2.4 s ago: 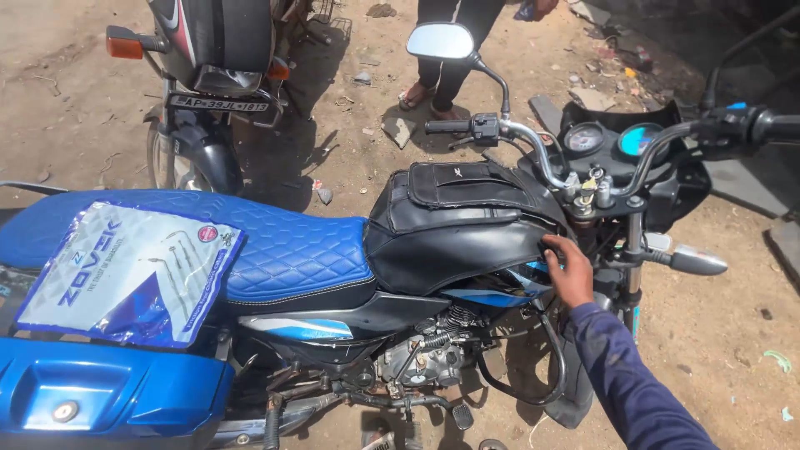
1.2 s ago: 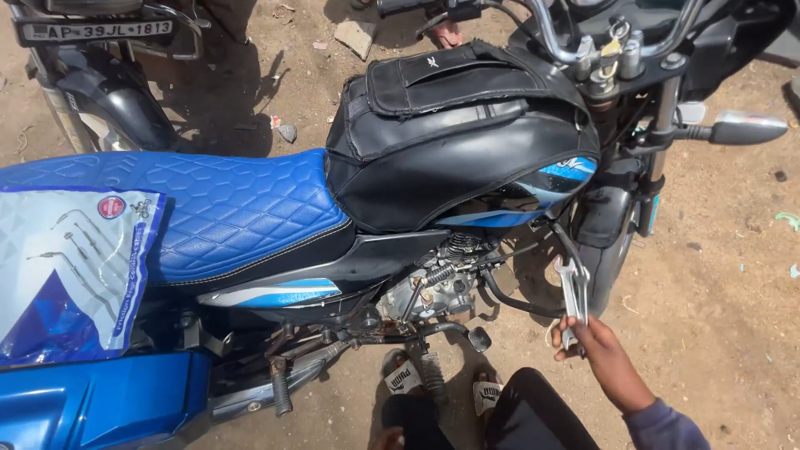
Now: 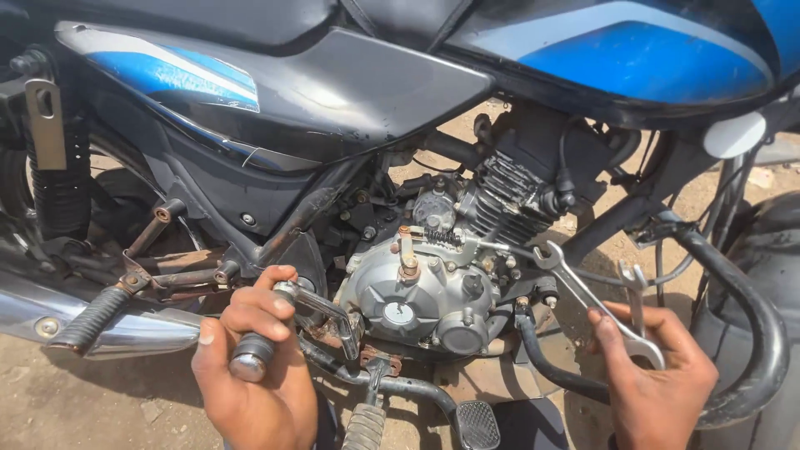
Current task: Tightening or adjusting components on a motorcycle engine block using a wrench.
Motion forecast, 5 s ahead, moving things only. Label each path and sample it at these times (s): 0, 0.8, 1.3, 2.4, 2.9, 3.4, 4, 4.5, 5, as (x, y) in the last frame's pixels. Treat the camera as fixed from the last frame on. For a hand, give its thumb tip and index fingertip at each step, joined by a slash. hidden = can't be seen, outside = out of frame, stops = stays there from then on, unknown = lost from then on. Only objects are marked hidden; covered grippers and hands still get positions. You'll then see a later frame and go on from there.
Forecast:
silver open-end wrench: (598, 304) (518, 243) (475, 246) (458, 274) (443, 220) (447, 219) (462, 232) stops
silver open-end wrench: (636, 306) (545, 214) (493, 201) (544, 291) (513, 275) (471, 261) (473, 279) (476, 274) (466, 260)
kick-start lever with ribbed rubber grip: (260, 340) (223, 308) stops
left hand: (206, 325)/(288, 359) (458, 252)/(459, 241) (444, 255)/(450, 245) (458, 300)/(463, 287) (435, 244)/(444, 233) (444, 243)/(446, 237) (452, 248)/(452, 242) (450, 243)/(447, 240) (445, 243)/(444, 241)
right hand: (606, 318)/(613, 313) (534, 237)/(531, 233) (489, 212)/(498, 214) (537, 305)/(552, 281) (504, 278)/(505, 268) (478, 271)/(481, 267) (477, 287)/(479, 278) (471, 278)/(460, 276) (478, 321)/(472, 332)

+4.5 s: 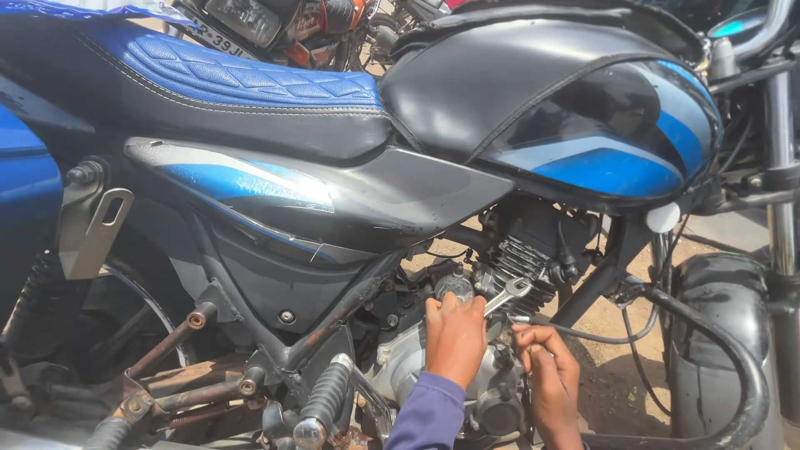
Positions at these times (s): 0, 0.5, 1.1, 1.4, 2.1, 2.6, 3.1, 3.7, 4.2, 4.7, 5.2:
silver open-end wrench: (516, 341) (505, 330) (531, 336) (532, 306) (527, 331) (520, 340) (512, 350) (546, 368) hidden hidden hidden
right hand: (513, 346)/(501, 345) (534, 385)/(524, 399) (543, 363)/(532, 377) (594, 262)/(575, 289) (572, 295)/(552, 325) (553, 262)/(537, 287) (551, 319)/(538, 347) (589, 354)/(570, 376) (512, 326)/(505, 316) (506, 332)/(505, 325) (505, 331)/(497, 323)

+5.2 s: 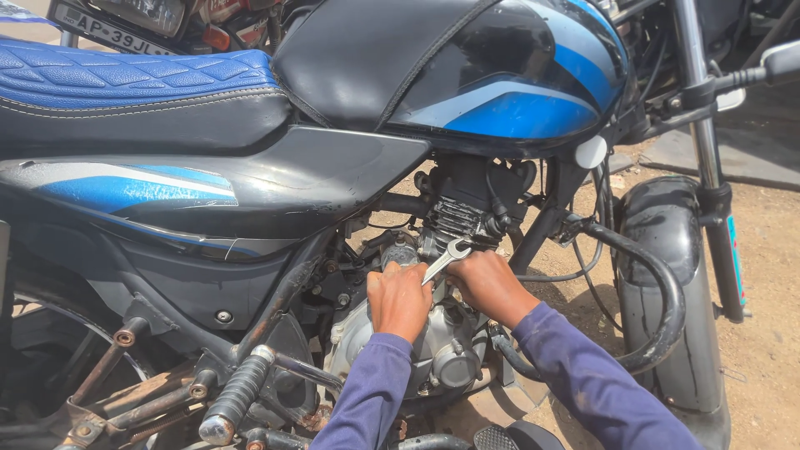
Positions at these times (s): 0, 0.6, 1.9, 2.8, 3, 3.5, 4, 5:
silver open-end wrench: (438, 265) (433, 267) (427, 281) (451, 268) (450, 261) (451, 268) (450, 263) (443, 260)
silver open-end wrench: hidden hidden hidden hidden (499, 273) (465, 295) (491, 302) hidden
right hand: (454, 281)/(446, 274) (465, 283)/(455, 277) (551, 349)/(562, 345) unknown

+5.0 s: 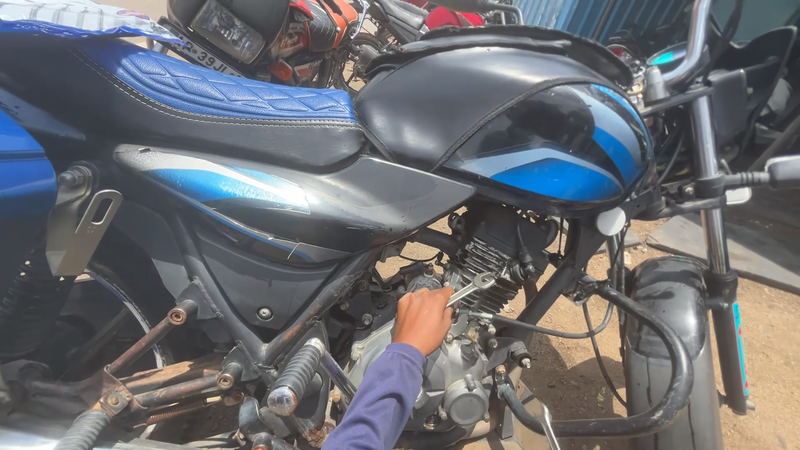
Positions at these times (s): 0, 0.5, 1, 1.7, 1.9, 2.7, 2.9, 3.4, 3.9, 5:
silver open-end wrench: (461, 294) (449, 277) (465, 302) (467, 298) (465, 300) (465, 300) (465, 289) (461, 296) (462, 294) (468, 301)
left hand: (448, 308)/(448, 302) (442, 289)/(449, 273) (461, 313)/(462, 294) (460, 313)/(459, 295) (456, 310)/(458, 298) (456, 312)/(455, 296) (452, 306)/(457, 295) (450, 306)/(453, 296) (448, 305)/(452, 296) (456, 310)/(453, 300)

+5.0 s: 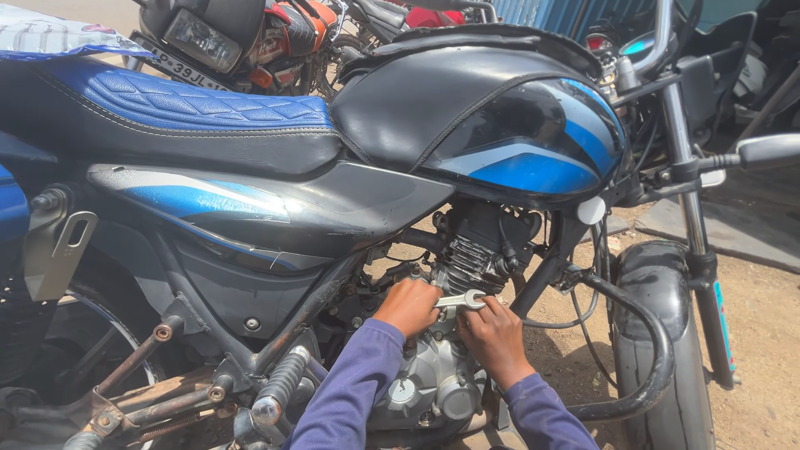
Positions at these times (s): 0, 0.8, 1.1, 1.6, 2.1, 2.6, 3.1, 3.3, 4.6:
silver open-end wrench: (450, 301) (448, 292) (395, 279) (419, 291) (418, 295) (417, 295) (419, 295) (421, 292) (370, 289)
black clutch cable with metal adjuster: (500, 319) (499, 319) (484, 313) (481, 311) (480, 311) (481, 311) (479, 311) (481, 310) (472, 306)
left hand: (438, 311)/(435, 301) (437, 308)/(438, 299) (402, 282)/(404, 278) (436, 307)/(428, 298) (431, 301)/(422, 296) (431, 306)/(421, 296) (432, 304)/(420, 295) (433, 302)/(422, 290) (384, 287)/(391, 299)
right hand: (460, 318)/(465, 311) (447, 324)/(456, 303) (440, 310)/(443, 298) (440, 311)/(449, 296) (440, 312)/(446, 292) (439, 309)/(443, 290) (449, 292)/(452, 277) (444, 312)/(453, 292) (412, 309)/(411, 285)

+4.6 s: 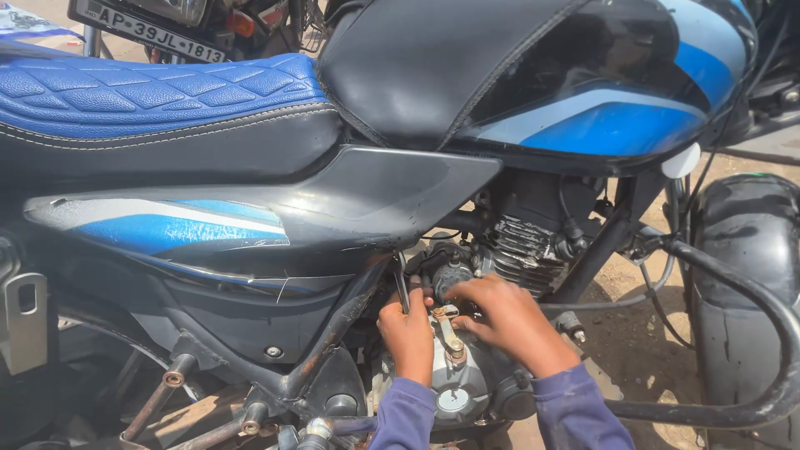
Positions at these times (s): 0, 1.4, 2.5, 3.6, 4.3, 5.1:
silver open-end wrench: (402, 288) (475, 298) (486, 296) (418, 300) (407, 301) (493, 287)
black clutch cable with metal adjuster: (531, 306) (560, 305) (550, 291) (548, 296) (543, 304) (559, 303)
left hand: (419, 285)/(428, 295) (478, 308)/(472, 291) (488, 309)/(480, 293) (421, 302)/(420, 302) (425, 326)/(413, 319) (486, 297)/(473, 282)
right hand: (457, 316)/(451, 285) (517, 315)/(509, 297) (571, 275)/(569, 287) (582, 272)/(573, 284) (580, 277)/(575, 290) (536, 305)/(542, 295)

